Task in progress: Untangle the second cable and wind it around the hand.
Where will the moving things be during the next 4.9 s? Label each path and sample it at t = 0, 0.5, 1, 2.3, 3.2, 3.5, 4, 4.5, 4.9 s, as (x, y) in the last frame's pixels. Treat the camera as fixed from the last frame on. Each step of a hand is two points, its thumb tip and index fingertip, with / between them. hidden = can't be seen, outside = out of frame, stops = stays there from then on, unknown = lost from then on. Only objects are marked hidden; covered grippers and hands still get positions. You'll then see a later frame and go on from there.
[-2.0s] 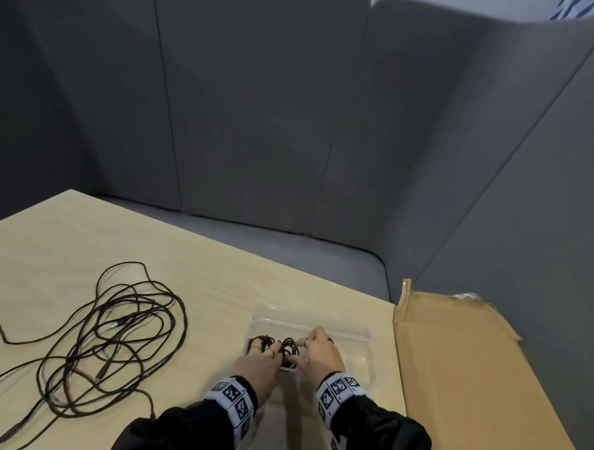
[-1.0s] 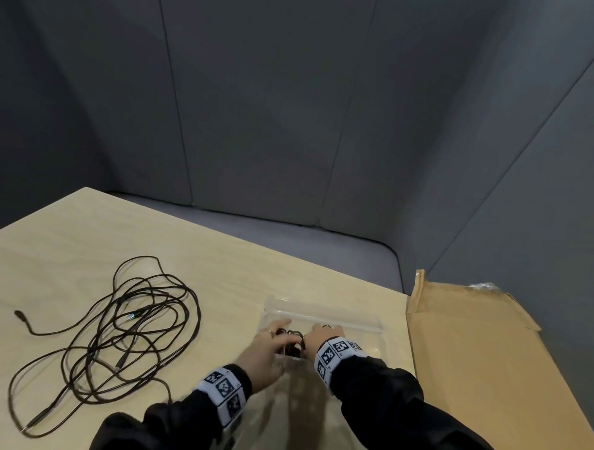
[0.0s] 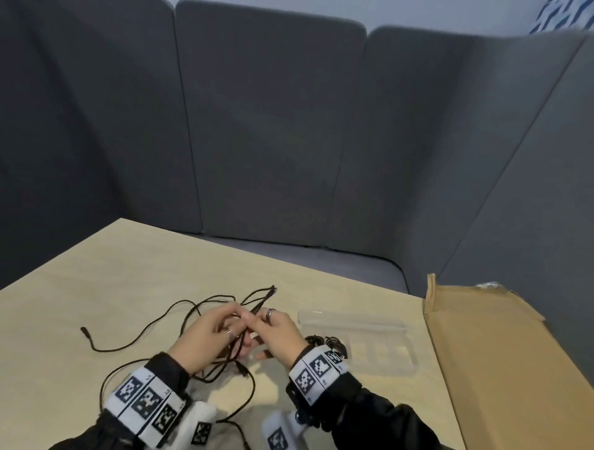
long thick black cable: (232, 334) (260, 323) (313, 319) (280, 335) (392, 266) (460, 257) (360, 325) (373, 287) (441, 291)
thin black cable: (195, 329) (209, 327) (213, 328) (250, 363) (233, 355) (206, 340) stops
left hand: (245, 321)/(250, 323) (270, 321)/(275, 327) (160, 292)/(155, 292) (285, 288)/(259, 306) (245, 305)/(235, 307) (270, 283)/(267, 290) (303, 251)/(310, 268) (364, 305)/(384, 277) (293, 314)/(287, 326)
right hand: (240, 311)/(245, 327) (282, 307)/(267, 309) (410, 245)/(395, 251) (342, 334)/(351, 298) (425, 237)/(422, 262) (519, 233)/(501, 254) (452, 304)/(475, 279) (382, 275)/(394, 299) (534, 275)/(529, 298)

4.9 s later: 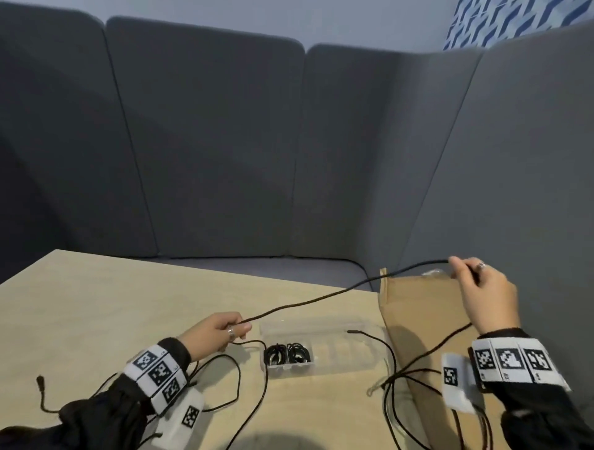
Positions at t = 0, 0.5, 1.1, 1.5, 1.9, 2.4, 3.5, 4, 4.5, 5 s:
long thick black cable: (376, 283) (321, 282) (298, 344) (302, 309) (314, 332) (290, 328) (339, 335) (330, 288) (330, 276) (291, 291)
left hand: (248, 325)/(242, 339) (298, 282)/(310, 292) (279, 289)/(299, 278) (325, 298)/(342, 298) (303, 314)/(300, 327) (293, 282)/(306, 269) (327, 343)/(320, 302) (277, 240)/(257, 215) (225, 202)/(211, 200) (232, 231)/(224, 250)
right hand: (452, 258)/(451, 278) (330, 294)/(329, 314) (300, 368)/(307, 384) (315, 325)/(307, 333) (325, 330)/(323, 335) (308, 369)/(298, 376) (359, 337)/(364, 342) (401, 350)/(407, 351) (452, 363)/(458, 370) (409, 345)/(422, 314)

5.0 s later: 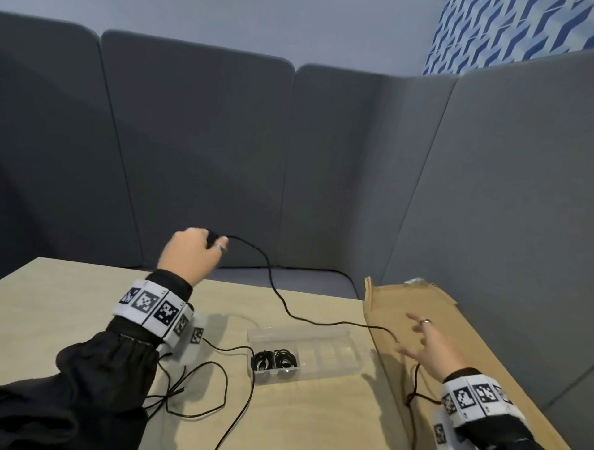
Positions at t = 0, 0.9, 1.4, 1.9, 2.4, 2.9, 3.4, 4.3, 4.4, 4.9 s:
long thick black cable: (278, 295) (286, 296) (278, 259) (245, 241) (242, 261) (284, 292) (269, 269) (293, 292) (297, 277) (268, 275)
left hand: (223, 238)/(216, 256) (296, 313)/(329, 288) (297, 258)/(294, 226) (229, 236)/(220, 234) (249, 277)/(246, 279) (296, 296)/(318, 303) (284, 248)/(298, 237) (317, 302)/(340, 289) (319, 272)/(341, 254) (279, 301)/(274, 277)
right hand: (389, 346)/(401, 318) (322, 291)/(326, 313) (317, 336)/(323, 339) (380, 351)/(384, 355) (406, 299)/(398, 315) (333, 300)/(334, 266) (277, 330)/(271, 347) (343, 291)/(327, 315) (319, 311)/(304, 331) (326, 359)/(324, 356)

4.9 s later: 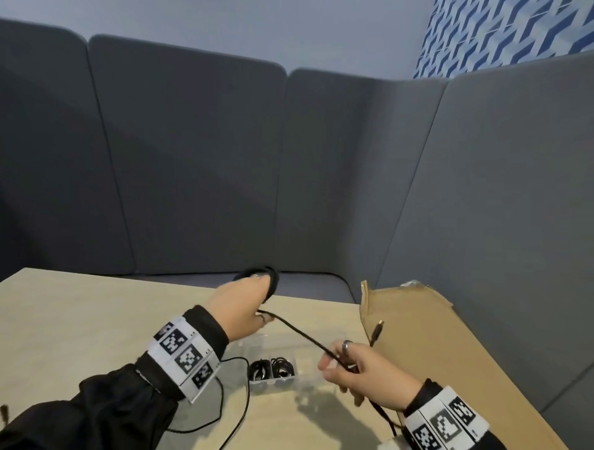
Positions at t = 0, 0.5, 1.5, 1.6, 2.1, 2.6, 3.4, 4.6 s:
long thick black cable: (264, 284) (225, 255) (223, 265) (242, 273) (296, 299) (283, 310) (269, 293) (286, 346)
left hand: (275, 311)/(269, 286) (228, 258)/(231, 249) (231, 260)/(237, 267) (259, 266)/(259, 276) (316, 305)/(338, 275) (311, 341)/(304, 316) (302, 342)/(285, 299) (311, 304)/(294, 363)
right hand: (324, 370)/(322, 367) (356, 355)/(367, 347) (387, 329)/(374, 333) (368, 304)/(353, 292) (283, 319)/(283, 331) (328, 303)/(318, 303) (320, 315)/(318, 327) (289, 361)/(289, 349)

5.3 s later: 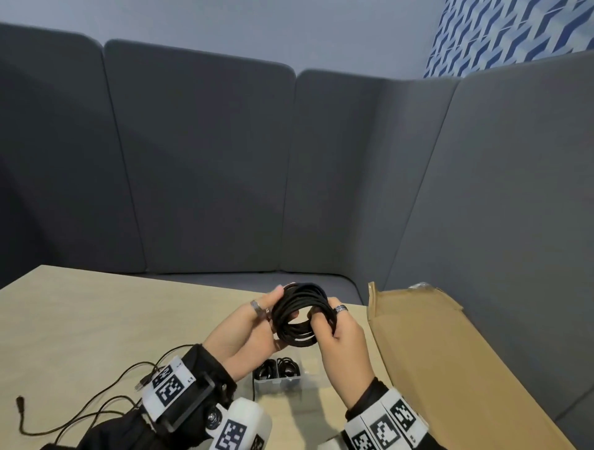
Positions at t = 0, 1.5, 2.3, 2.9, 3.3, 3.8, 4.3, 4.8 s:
long thick black cable: (303, 315) (270, 316) (287, 320) (265, 298) (272, 306) (274, 302) (272, 303) (290, 296)
left hand: (289, 287)/(301, 293) (254, 263)/(262, 277) (269, 269)/(275, 284) (241, 250)/(245, 265) (242, 264)/(250, 278) (248, 262)/(255, 276) (242, 262)/(255, 273) (273, 258)/(291, 268)
right hand: (313, 311)/(309, 320) (283, 333)/(282, 328) (301, 290)/(286, 306) (304, 313)/(307, 308) (268, 321)/(290, 314) (277, 318)/(277, 313) (288, 319)/(297, 322) (301, 295)/(305, 304)

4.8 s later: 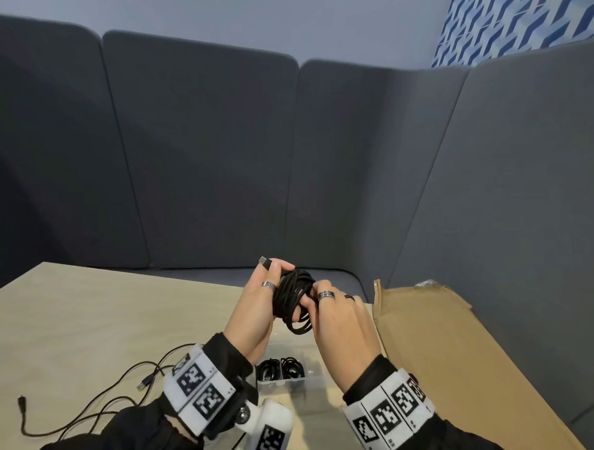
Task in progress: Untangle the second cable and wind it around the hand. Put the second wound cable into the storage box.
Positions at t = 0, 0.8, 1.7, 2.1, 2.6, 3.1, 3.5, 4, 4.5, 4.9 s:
long thick black cable: (294, 300) (283, 315) (289, 318) (292, 323) (295, 327) (305, 322) (307, 316) (307, 333) (305, 375) (315, 384)
left hand: (276, 260)/(295, 270) (301, 319)/(307, 287) (280, 257)/(288, 285) (261, 268)/(277, 285) (265, 270)/(282, 292) (309, 315)/(301, 292) (306, 298)/(305, 284) (334, 360)/(315, 294) (326, 391)/(332, 341) (340, 398)/(343, 346)
right hand: (305, 298)/(310, 308) (308, 309)/(294, 322) (323, 294)/(315, 293) (289, 305)/(287, 297) (301, 306)/(297, 309) (318, 303)/(303, 312) (319, 297)/(313, 301) (310, 318)/(322, 317) (306, 351)/(312, 349) (315, 358)/(319, 358)

